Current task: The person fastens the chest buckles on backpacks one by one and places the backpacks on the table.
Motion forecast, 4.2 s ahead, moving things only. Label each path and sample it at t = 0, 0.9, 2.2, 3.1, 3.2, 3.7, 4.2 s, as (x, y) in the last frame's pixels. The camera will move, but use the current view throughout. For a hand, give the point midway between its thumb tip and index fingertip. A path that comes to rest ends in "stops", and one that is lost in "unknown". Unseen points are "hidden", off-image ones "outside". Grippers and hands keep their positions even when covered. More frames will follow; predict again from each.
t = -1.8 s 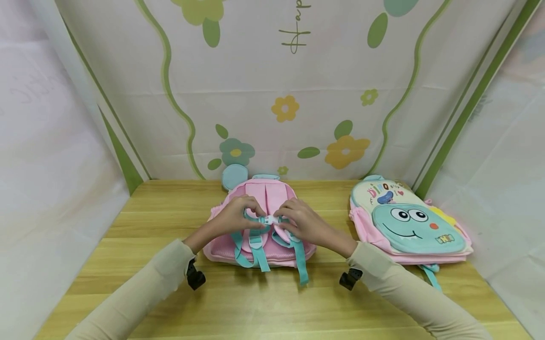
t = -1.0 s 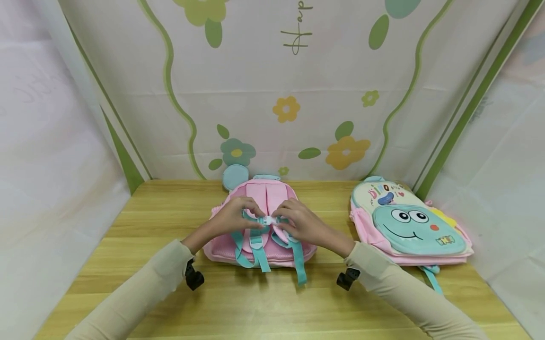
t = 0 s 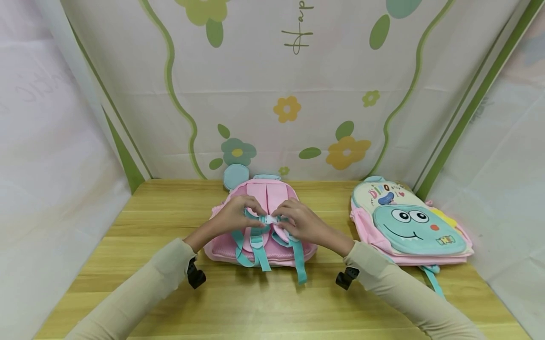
right hand: (275, 223) (274, 225) (270, 232) stops

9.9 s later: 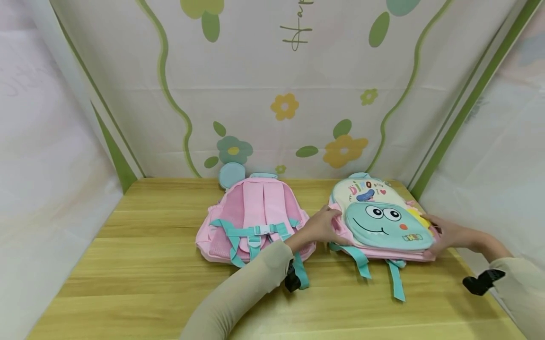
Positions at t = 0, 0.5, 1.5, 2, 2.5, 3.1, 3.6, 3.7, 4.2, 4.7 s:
pink backpack with teal dinosaur face: (381, 219) (382, 215) (377, 203) (374, 200) (368, 197) (362, 197) (358, 198) (357, 198) (352, 198) (351, 199)
left hand: (349, 231) (348, 231) (350, 235) (358, 235) (360, 234) (352, 219) (347, 193) (346, 187) (343, 166) (346, 163)
right hand: (427, 232) (429, 218) (415, 183) (397, 171) (376, 168) (364, 168) (355, 171) (353, 172) (343, 173) (342, 173)

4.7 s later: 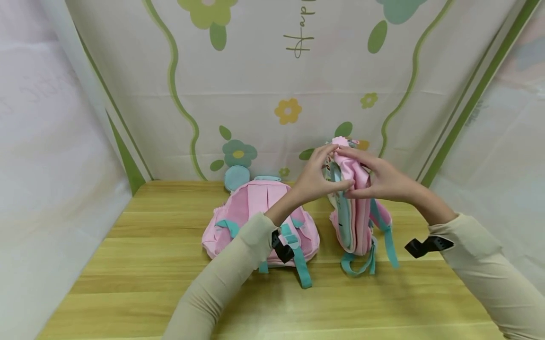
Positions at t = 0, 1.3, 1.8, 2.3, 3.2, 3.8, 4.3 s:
pink backpack with teal dinosaur face: (352, 199) (340, 199) (333, 199) (326, 200) (323, 201) (322, 202) hidden
left hand: (347, 164) (320, 165) (312, 166) (302, 168) (293, 173) (290, 177) unknown
right hand: (343, 173) (343, 186) (347, 197) (349, 211) (353, 225) (356, 229) unknown

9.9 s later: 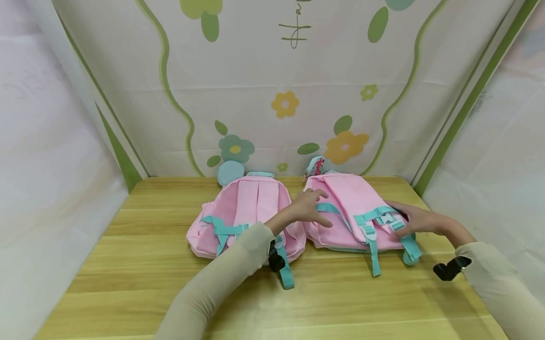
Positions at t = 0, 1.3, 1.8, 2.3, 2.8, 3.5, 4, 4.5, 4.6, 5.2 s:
left hand: (331, 212) (378, 219) (379, 221) (378, 221) (377, 222) (377, 222) (374, 221) (367, 220) (365, 220) (358, 220)
right hand: (391, 219) (383, 219) (382, 221) (382, 222) (385, 222) (382, 224) (382, 225) (380, 225) stops

